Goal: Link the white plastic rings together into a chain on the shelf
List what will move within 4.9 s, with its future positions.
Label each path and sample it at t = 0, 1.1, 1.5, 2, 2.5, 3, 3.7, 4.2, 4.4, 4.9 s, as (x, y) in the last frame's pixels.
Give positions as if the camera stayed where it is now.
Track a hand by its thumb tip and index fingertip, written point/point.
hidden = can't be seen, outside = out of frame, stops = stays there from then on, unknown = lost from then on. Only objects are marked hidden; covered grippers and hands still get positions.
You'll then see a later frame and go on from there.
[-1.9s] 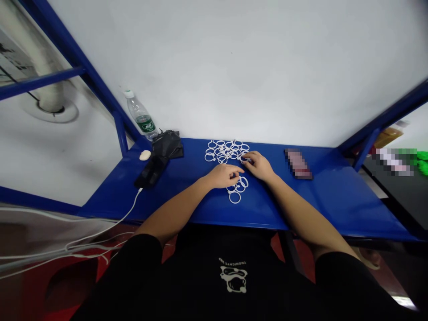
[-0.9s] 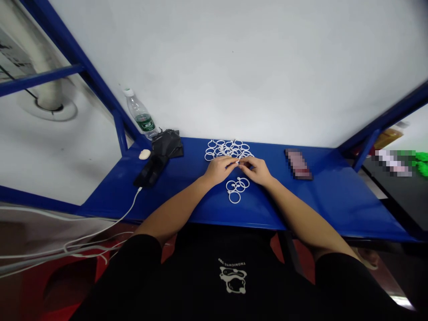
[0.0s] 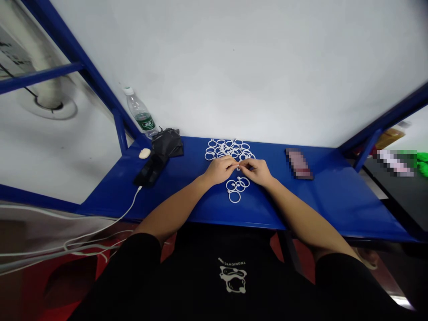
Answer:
white plastic ring: (238, 166) (244, 183) stops
white plastic ring: hidden (245, 159) (239, 163) (240, 164) (240, 167) (239, 173) (245, 173) (249, 177) stops
left hand: (236, 165)/(239, 166) (238, 170)/(239, 165) (233, 162)/(236, 159) (235, 163)/(237, 161) (238, 164)/(239, 166) (239, 174)/(240, 174) (243, 182)/(244, 176) (244, 181)/(245, 176) (241, 174)/(242, 169) (237, 164)/(237, 164)
right hand: (239, 167)/(240, 168) (245, 161)/(244, 161) (240, 168)/(235, 159) (242, 169)/(235, 156) (240, 165)/(237, 164) (248, 158)/(247, 158) (250, 158)/(248, 156) (249, 159)/(245, 153) (250, 156)/(245, 149) (241, 165)/(235, 163)

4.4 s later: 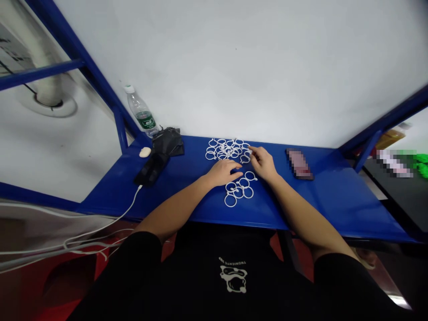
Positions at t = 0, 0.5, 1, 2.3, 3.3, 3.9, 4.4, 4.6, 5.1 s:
white plastic ring: (245, 159) (239, 163) (239, 167) (233, 180) stops
white plastic ring: (247, 152) (247, 152) (247, 152) (238, 163) (239, 165) (240, 163) (239, 167) stops
left hand: (241, 173)/(242, 168) (238, 163)/(237, 163) (239, 164)/(236, 166) (238, 167)/(238, 167) (235, 162)/(233, 167) (239, 170)/(237, 170) (237, 168)/(236, 172) stops
right hand: (250, 156)/(245, 148) (241, 164)/(236, 163) (241, 165)/(237, 165) (240, 164)/(237, 164) (248, 169)/(237, 162) (242, 163)/(239, 161) (241, 166)/(237, 168) stops

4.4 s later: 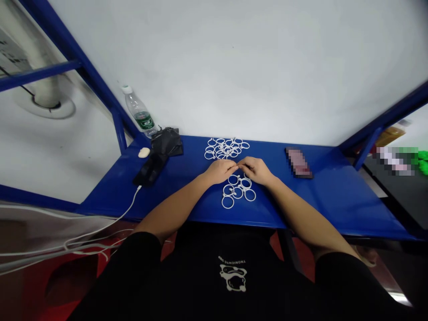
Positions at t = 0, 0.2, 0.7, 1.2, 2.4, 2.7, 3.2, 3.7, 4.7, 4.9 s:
white plastic ring: (209, 155) (209, 155) (209, 155) hidden (236, 160) (237, 161) (240, 165) (230, 172) stops
white plastic ring: hidden hidden hidden hidden hidden hidden hidden (225, 156) (240, 161) (241, 161)
left hand: (237, 167)/(235, 171) (236, 167)/(235, 172) (236, 165)/(234, 170) (218, 153)/(221, 154) (238, 163)/(239, 154) (238, 163)/(238, 155) (225, 157)/(229, 155) (225, 158)/(227, 158) (236, 159)/(237, 158) (236, 160)/(237, 157)
right hand: (240, 165)/(237, 167) (240, 166)/(236, 168) (240, 165)/(236, 166) (242, 164)/(239, 164) (240, 164)/(240, 163) (240, 164)/(240, 165) (244, 161)/(244, 162) (243, 161)/(241, 162) (239, 166)/(238, 161) (240, 165)/(239, 157)

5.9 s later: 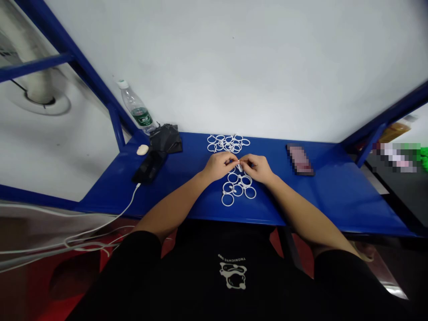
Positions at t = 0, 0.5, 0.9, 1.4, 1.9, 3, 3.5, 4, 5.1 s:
white plastic ring: hidden (226, 156) (224, 157) (237, 160) (236, 161) (237, 158) (238, 162) (235, 163) hidden
white plastic ring: (245, 142) (245, 142) (245, 142) (245, 142) (245, 142) (245, 142) (245, 142) (245, 142) (241, 153)
left hand: (238, 161)/(236, 162) (223, 155)/(228, 154) (225, 160)/(226, 160) (235, 165)/(236, 166) (236, 166)/(240, 157) (235, 157)/(236, 156) (237, 159)/(238, 159) (235, 157)/(236, 157) (236, 159)/(239, 154)
right hand: (242, 163)/(239, 164) (237, 164)/(234, 162) (234, 172)/(229, 169) (241, 157)/(238, 156) (240, 159)/(237, 160) (237, 161)/(235, 156) (240, 160)/(238, 161) (245, 152)/(241, 154) (243, 156)/(239, 148)

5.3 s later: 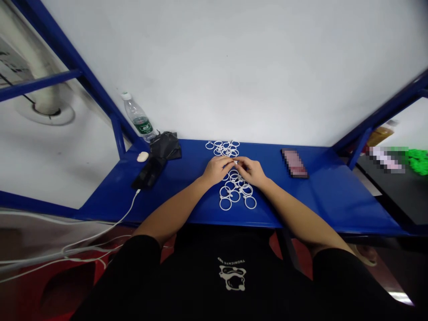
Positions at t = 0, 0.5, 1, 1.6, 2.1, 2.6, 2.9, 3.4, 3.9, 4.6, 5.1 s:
white plastic ring: (235, 162) (236, 165) (237, 168) (234, 174) (234, 174) hidden hidden hidden hidden hidden hidden
white plastic ring: hidden hidden hidden (225, 159) (229, 158) (236, 164) stops
left hand: (233, 163)/(235, 162) (235, 164)/(237, 163) (234, 163)/(237, 163) (225, 163)/(225, 158) (233, 161)/(228, 164) (236, 168)/(234, 173) (233, 167)/(232, 172) (236, 167)/(234, 170) (236, 167)/(233, 173) (234, 165)/(232, 171) (235, 166)/(234, 168)
right hand: (236, 166)/(232, 159) (236, 163)/(236, 162) (238, 163)/(239, 165) (238, 164)/(236, 163) (237, 166)/(234, 157) (238, 167)/(236, 164) stops

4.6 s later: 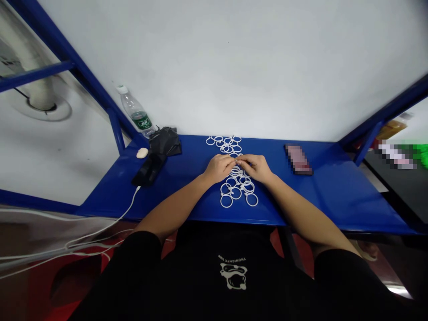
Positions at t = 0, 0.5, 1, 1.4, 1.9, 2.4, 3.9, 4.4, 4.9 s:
white plastic ring: hidden hidden (234, 157) (233, 161) (234, 160) (236, 163) (239, 170) stops
left hand: (236, 162)/(234, 167) (237, 162)/(236, 164) (229, 159)/(232, 156) (231, 161)/(232, 163) (232, 162)/(234, 160) (234, 162)/(235, 163) (239, 170)/(238, 171) (236, 165)/(237, 167) (236, 163)/(232, 169)

